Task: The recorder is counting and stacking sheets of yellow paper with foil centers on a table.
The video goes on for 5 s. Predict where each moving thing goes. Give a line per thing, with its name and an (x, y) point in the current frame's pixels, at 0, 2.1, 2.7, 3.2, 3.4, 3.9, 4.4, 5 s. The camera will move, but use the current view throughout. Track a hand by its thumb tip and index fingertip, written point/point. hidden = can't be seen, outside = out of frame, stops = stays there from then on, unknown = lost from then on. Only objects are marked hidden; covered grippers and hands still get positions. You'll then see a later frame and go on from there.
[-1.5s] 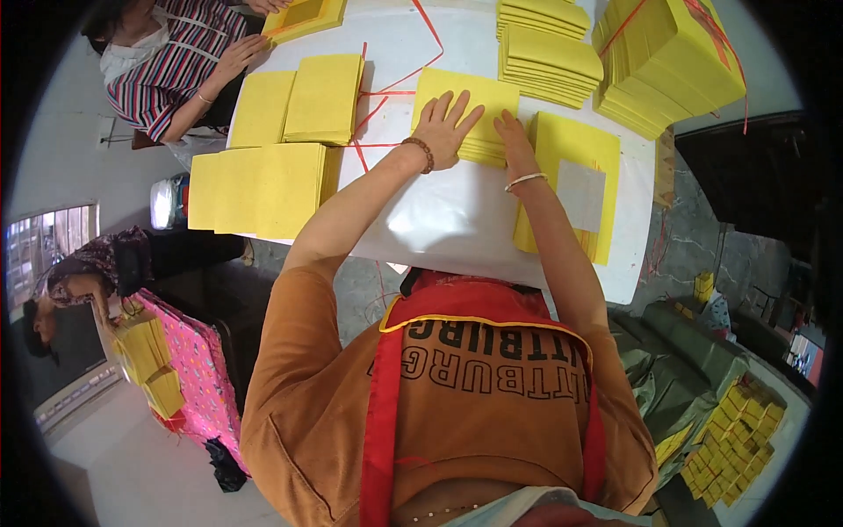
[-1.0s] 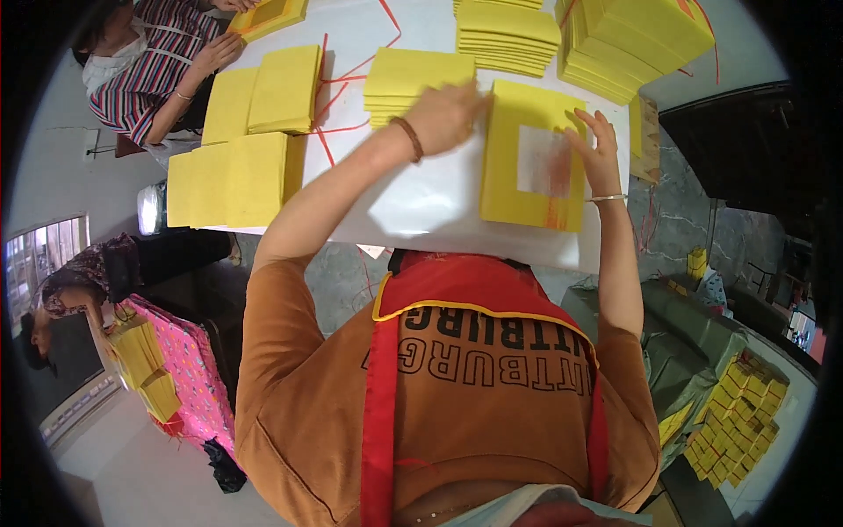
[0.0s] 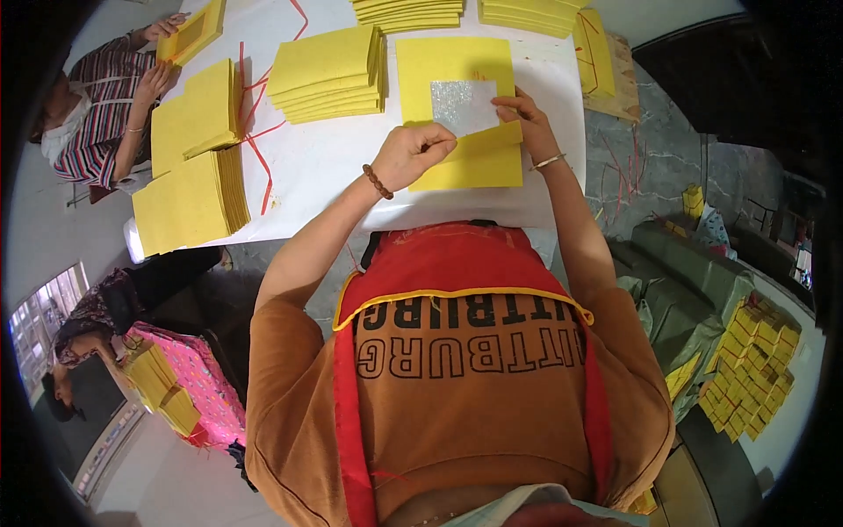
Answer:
small bunch of yellow foil sheets: (458, 103) (461, 112) (455, 101) (453, 100) (457, 100) (455, 95) (458, 89) (340, 62)
left hand: (448, 144)/(448, 146) (417, 120)/(406, 126) (410, 112)/(394, 120) (471, 137)/(473, 98) (471, 138)/(471, 99) (471, 152)/(475, 117) (475, 134)/(468, 115) (351, 92)/(364, 63)
right hand: (499, 110)/(493, 101) (502, 127)/(511, 103) (495, 117)/(506, 99) (491, 128)/(513, 95) (492, 136)/(517, 102) (506, 131)/(511, 107) (524, 120)/(515, 101) (435, 82)/(437, 58)

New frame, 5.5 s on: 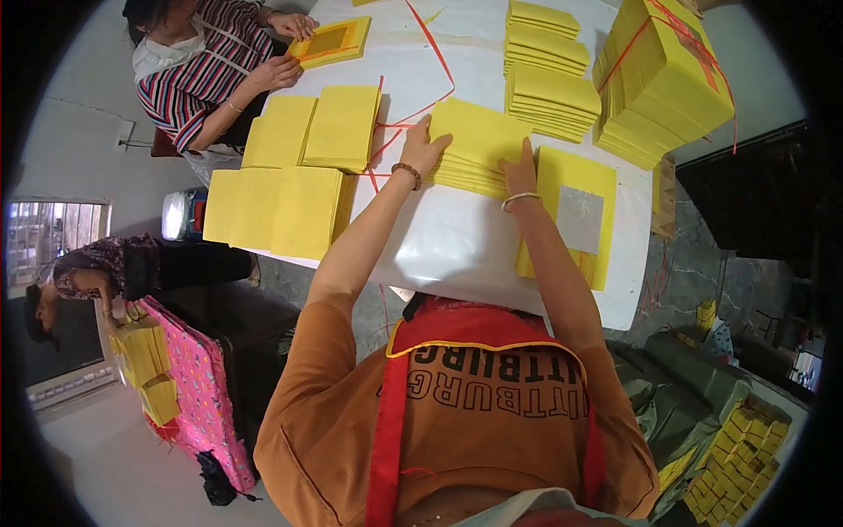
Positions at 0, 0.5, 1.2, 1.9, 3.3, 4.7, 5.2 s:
stack of folded yellow papers: (478, 146) (478, 145) (467, 153) (461, 174) (463, 185) (465, 170) (459, 176)
left hand: (452, 137)/(436, 118) (457, 132)/(456, 137) (440, 165)/(432, 130) (427, 201)/(390, 153) (465, 238)/(414, 158) (459, 208)/(411, 146) (450, 211)/(454, 135)
right hand: (496, 157)/(520, 139) (510, 149)/(521, 149) (507, 164)/(512, 130) (490, 189)/(491, 154) (475, 228)/(495, 144) (473, 203)/(482, 146) (464, 205)/(471, 148)

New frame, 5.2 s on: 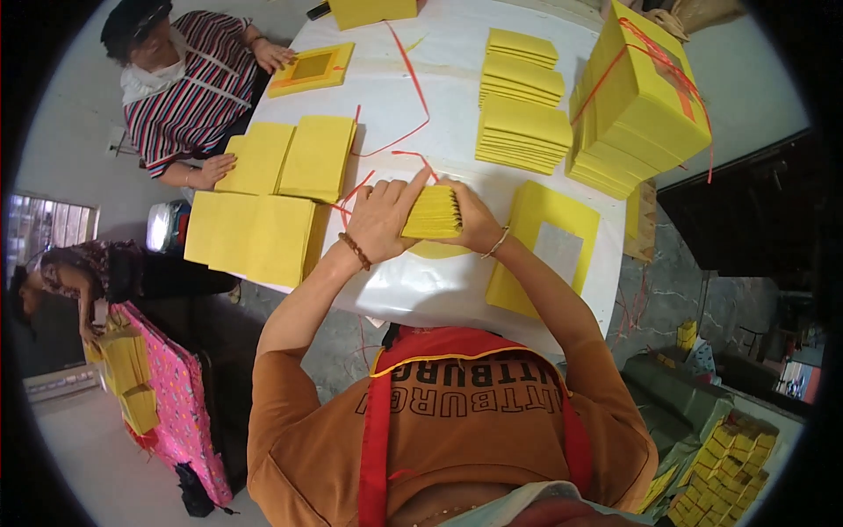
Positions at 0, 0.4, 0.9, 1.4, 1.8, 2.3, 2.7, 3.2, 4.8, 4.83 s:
stack of folded yellow papers: (421, 213) (418, 192) (426, 202) (434, 188) (436, 197) (438, 201) (435, 202) (430, 206) (413, 30) (411, 28)
left hand: (416, 244)/(420, 171) (385, 214)/(347, 152) (409, 235)/(389, 193) (376, 175)/(373, 158) (372, 186)/(388, 173) (391, 199)/(391, 173) (414, 204)/(393, 171) (408, 195)/(380, 173) (384, 40)/(388, 39) (389, 35)/(391, 37)
right hand: (430, 239)/(439, 183) (448, 234)/(487, 163) (453, 225)/(463, 172) (477, 180)/(459, 183) (476, 197)/(446, 188) (464, 213)/(440, 193) (441, 224)/(429, 203) (463, 206)/(432, 200) (494, 53)/(508, 50) (502, 60)/(517, 54)

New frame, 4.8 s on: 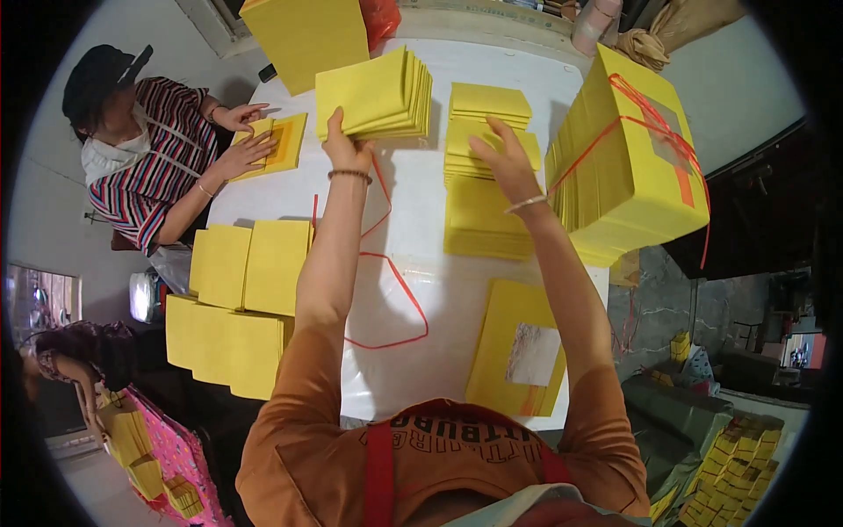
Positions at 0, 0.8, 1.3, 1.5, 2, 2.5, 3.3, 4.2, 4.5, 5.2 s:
stack of folded yellow papers: (373, 97) (424, 97) (433, 94) stops
stack of folded yellow papers: (490, 150) (490, 150) (490, 150) (490, 150) (490, 150) (490, 150) (509, 152) stops
stack of folded yellow papers: (490, 103) (500, 106) (507, 105) stops
left hand: (349, 108)/(351, 106) (408, 96)/(384, 114) (417, 99)/(391, 117) (415, 104)/(393, 122) (416, 95)/(387, 110) (417, 103)/(400, 121) (483, 156)/(479, 157) (481, 157)/(462, 133) (482, 156)/(468, 121) (467, 156)/(427, 158)
right hand: (478, 140)/(495, 123) (515, 106)/(532, 121) (517, 117)/(540, 124) (518, 114)/(540, 120) (518, 107)/(549, 116) (522, 111)/(565, 111) (534, 152)/(543, 157) (528, 170)/(548, 163) (525, 169)/(549, 162) (529, 260)/(544, 225)

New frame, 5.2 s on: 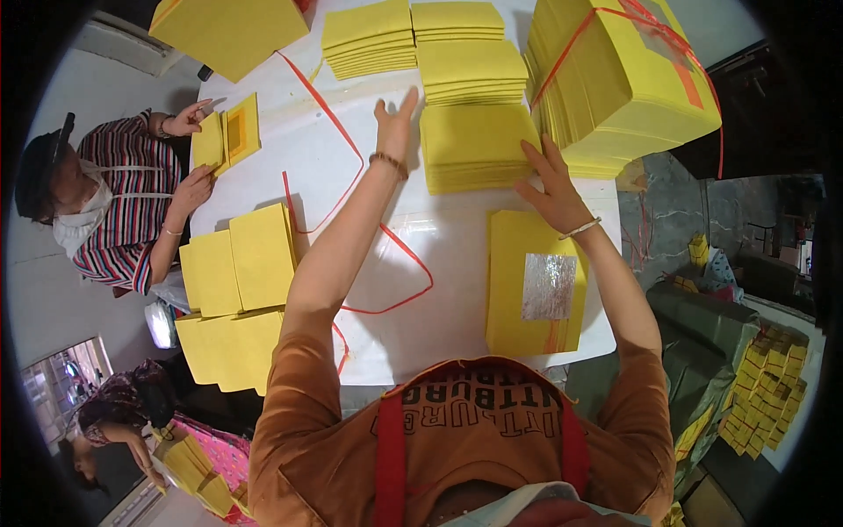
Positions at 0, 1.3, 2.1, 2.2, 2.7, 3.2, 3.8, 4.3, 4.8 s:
stack of folded yellow papers: (478, 146) (458, 153) (436, 155) (421, 148) (357, 91) (376, 89) (370, 96) stops
left hand: (420, 93)/(382, 107) (421, 178)/(364, 120) (408, 181)/(388, 146) (389, 171)/(378, 144) (326, 103)/(337, 102) (340, 88)/(342, 89) (332, 121)/(320, 120) (353, 176)/(351, 155) (505, 271)/(473, 240)
right hand: (518, 188)/(526, 146) (498, 182)/(508, 111) (458, 157)/(463, 130) (445, 145)/(451, 131) (466, 87)/(476, 57) (463, 93)/(476, 69) (494, 165)/(493, 130) (600, 233)/(602, 213) (575, 253)/(567, 235)

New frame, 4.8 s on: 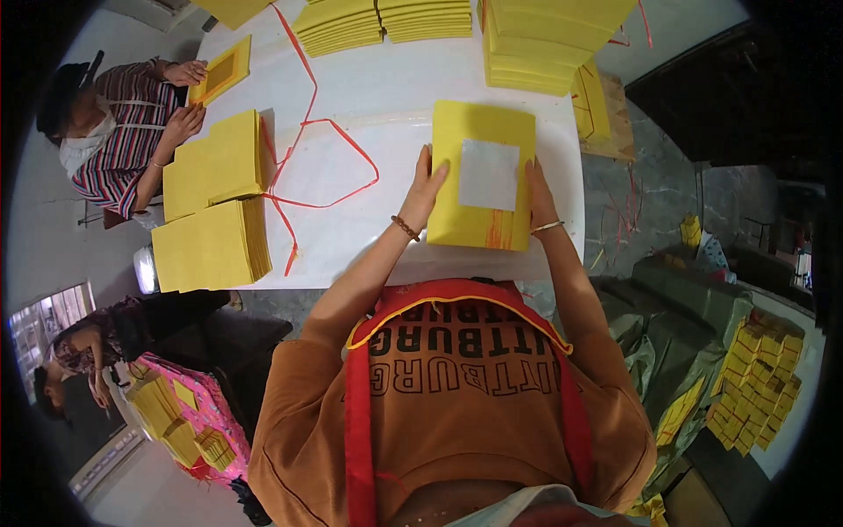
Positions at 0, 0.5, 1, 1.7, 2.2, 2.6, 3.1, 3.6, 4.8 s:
left hand: (447, 166)/(424, 148) (450, 184)/(411, 150) (435, 170)/(419, 149) (408, 189)/(411, 178) (454, 231)/(446, 196) (465, 247)/(471, 228) (462, 223)/(460, 219) (456, 216)/(455, 217) (433, 229)/(456, 223)
right hand: (526, 160)/(522, 151) (498, 171)/(504, 147) (518, 184)/(517, 169) (530, 187)/(527, 176) (529, 206)/(530, 184) (527, 201)/(514, 199) (532, 192)/(514, 196) (538, 192)/(515, 189) (519, 220)/(517, 203)

